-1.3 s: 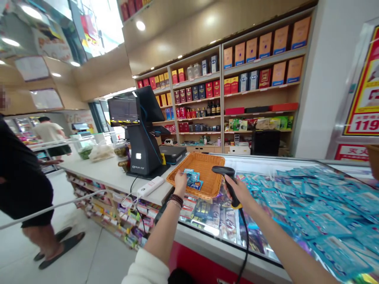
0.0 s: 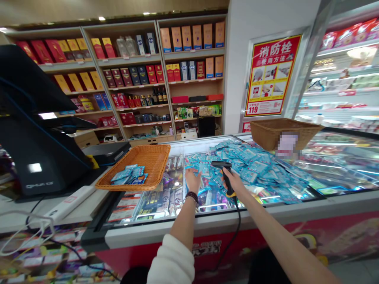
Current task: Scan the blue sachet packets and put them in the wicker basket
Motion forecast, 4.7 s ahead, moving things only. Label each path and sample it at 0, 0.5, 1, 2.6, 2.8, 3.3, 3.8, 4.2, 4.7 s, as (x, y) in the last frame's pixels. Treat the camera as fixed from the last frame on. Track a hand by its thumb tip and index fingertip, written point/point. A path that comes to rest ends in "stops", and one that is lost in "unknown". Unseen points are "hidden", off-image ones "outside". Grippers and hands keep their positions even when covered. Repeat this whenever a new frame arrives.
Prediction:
black and yellow barcode scanner: (225, 172) (220, 174) (221, 174) (200, 157) (179, 158) (173, 159) (220, 158) (217, 157) (209, 161)
blue sachet packet: (193, 163) (195, 164) (196, 164) hidden (149, 161) hidden hidden hidden hidden
blue sachet packet: hidden hidden hidden hidden hidden hidden hidden (195, 165) (191, 158)
left hand: (200, 172)/(198, 172) (195, 167)/(193, 167) (194, 167)/(192, 166) unknown
right hand: (221, 167)/(222, 174) (215, 171)/(217, 177) (216, 171)/(217, 178) (195, 153)/(197, 160) (174, 153)/(177, 161) (167, 154)/(172, 162) (217, 153)/(216, 159) (215, 153)/(214, 159) (206, 159)/(207, 164)

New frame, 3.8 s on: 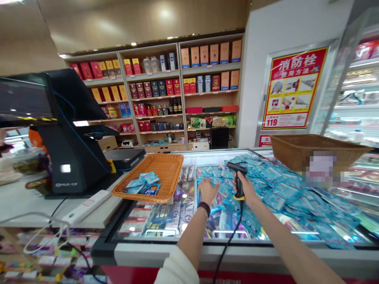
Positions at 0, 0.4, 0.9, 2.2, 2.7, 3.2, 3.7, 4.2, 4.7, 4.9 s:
black and yellow barcode scanner: (239, 175) (235, 174) (227, 177) (226, 184) (199, 178) (175, 173) (204, 174) (243, 180) (239, 184) (235, 185)
blue sachet packet: hidden (209, 179) (205, 171) (202, 171) (188, 164) hidden hidden hidden hidden hidden
left hand: (217, 183)/(213, 180) (212, 179)/(212, 181) (203, 175)/(201, 176) (201, 175)/(198, 175) (186, 168)/(185, 168) unknown
right hand: (235, 169)/(234, 176) (233, 170)/(231, 175) (223, 175)/(224, 181) (221, 181)/(222, 188) unknown

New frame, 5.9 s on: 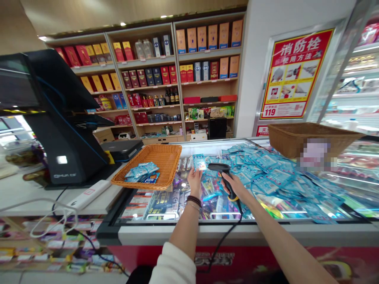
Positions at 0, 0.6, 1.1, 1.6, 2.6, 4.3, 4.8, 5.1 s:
black and yellow barcode scanner: (224, 174) (222, 174) (190, 162) (181, 165) (238, 168) (225, 170) (224, 172) (214, 160)
blue sachet packet: (200, 163) (199, 163) (156, 159) (150, 167) hidden hidden hidden hidden
blue sachet packet: hidden hidden hidden hidden hidden hidden (207, 167) (182, 167)
left hand: (199, 167)/(197, 166) (198, 166)/(196, 166) (157, 159)/(155, 164) (151, 164)/(147, 163) unknown
right hand: (220, 172)/(222, 180) (218, 173)/(219, 179) (185, 157)/(188, 165) (174, 161)/(179, 169) (234, 162)/(235, 170) (219, 171)/(224, 180) (219, 172)/(224, 181) (208, 156)/(211, 163)

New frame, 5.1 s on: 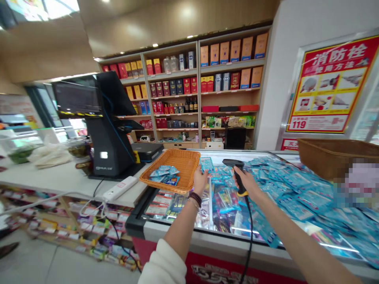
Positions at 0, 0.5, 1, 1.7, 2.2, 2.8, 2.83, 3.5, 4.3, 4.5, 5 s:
black and yellow barcode scanner: (237, 171) (198, 166) (222, 175) (263, 189) (248, 185) (252, 186) (252, 186) (247, 180) (204, 170) (225, 170) (266, 187)
blue sachet packet: (202, 174) (166, 169) hidden hidden hidden hidden hidden hidden hidden hidden hidden
blue sachet packet: hidden hidden hidden (231, 178) (228, 179) (229, 179) (229, 179) (223, 174) (173, 168) hidden hidden
right hand: (231, 166)/(234, 174) (194, 162)/(196, 169) unknown

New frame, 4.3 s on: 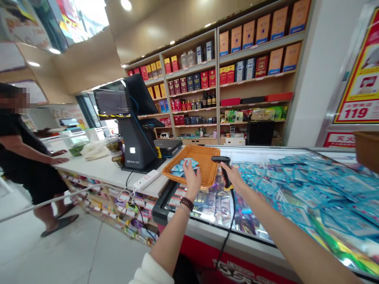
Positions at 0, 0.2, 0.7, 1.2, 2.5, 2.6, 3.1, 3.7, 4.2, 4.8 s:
black and yellow barcode scanner: (224, 166) (248, 167) (303, 189) (282, 186) (277, 185) (278, 185) (255, 168) (224, 165) (302, 180) (291, 192)
blue sachet packet: hidden hidden (261, 184) (251, 173) (249, 175) (249, 175) (229, 164) (192, 163) hidden hidden
left hand: (198, 169)/(192, 159) (228, 177)/(231, 169) (265, 190)/(258, 181) (255, 178)/(251, 176) (251, 179)/(248, 175) (252, 179)/(248, 175) (231, 169)/(228, 166) (195, 167)/(190, 158) (282, 203)/(275, 188) (252, 177)/(244, 170)
right hand: (218, 161)/(221, 168) (242, 161)/(245, 169) (295, 180)/(297, 190) (274, 181)/(279, 194) (270, 183)/(276, 194) (271, 183)/(276, 194) (248, 164)/(252, 174) (219, 161)/(222, 168) (291, 173)/(296, 183) (283, 186)/(286, 197)

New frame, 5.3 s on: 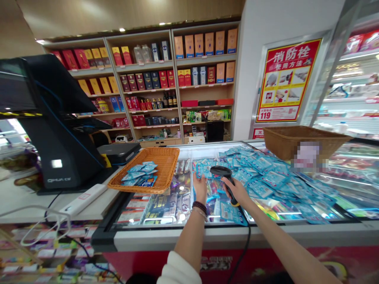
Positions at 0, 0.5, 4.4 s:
black and yellow barcode scanner: (226, 177) (218, 169) (180, 173)
blue sachet packet: (203, 170) (194, 167) hidden
left hand: (203, 172)/(197, 167) (194, 169)/(190, 164) (155, 170)/(148, 163)
right hand: (221, 177)/(224, 186) (213, 168)/(216, 175) (174, 168)/(178, 176)

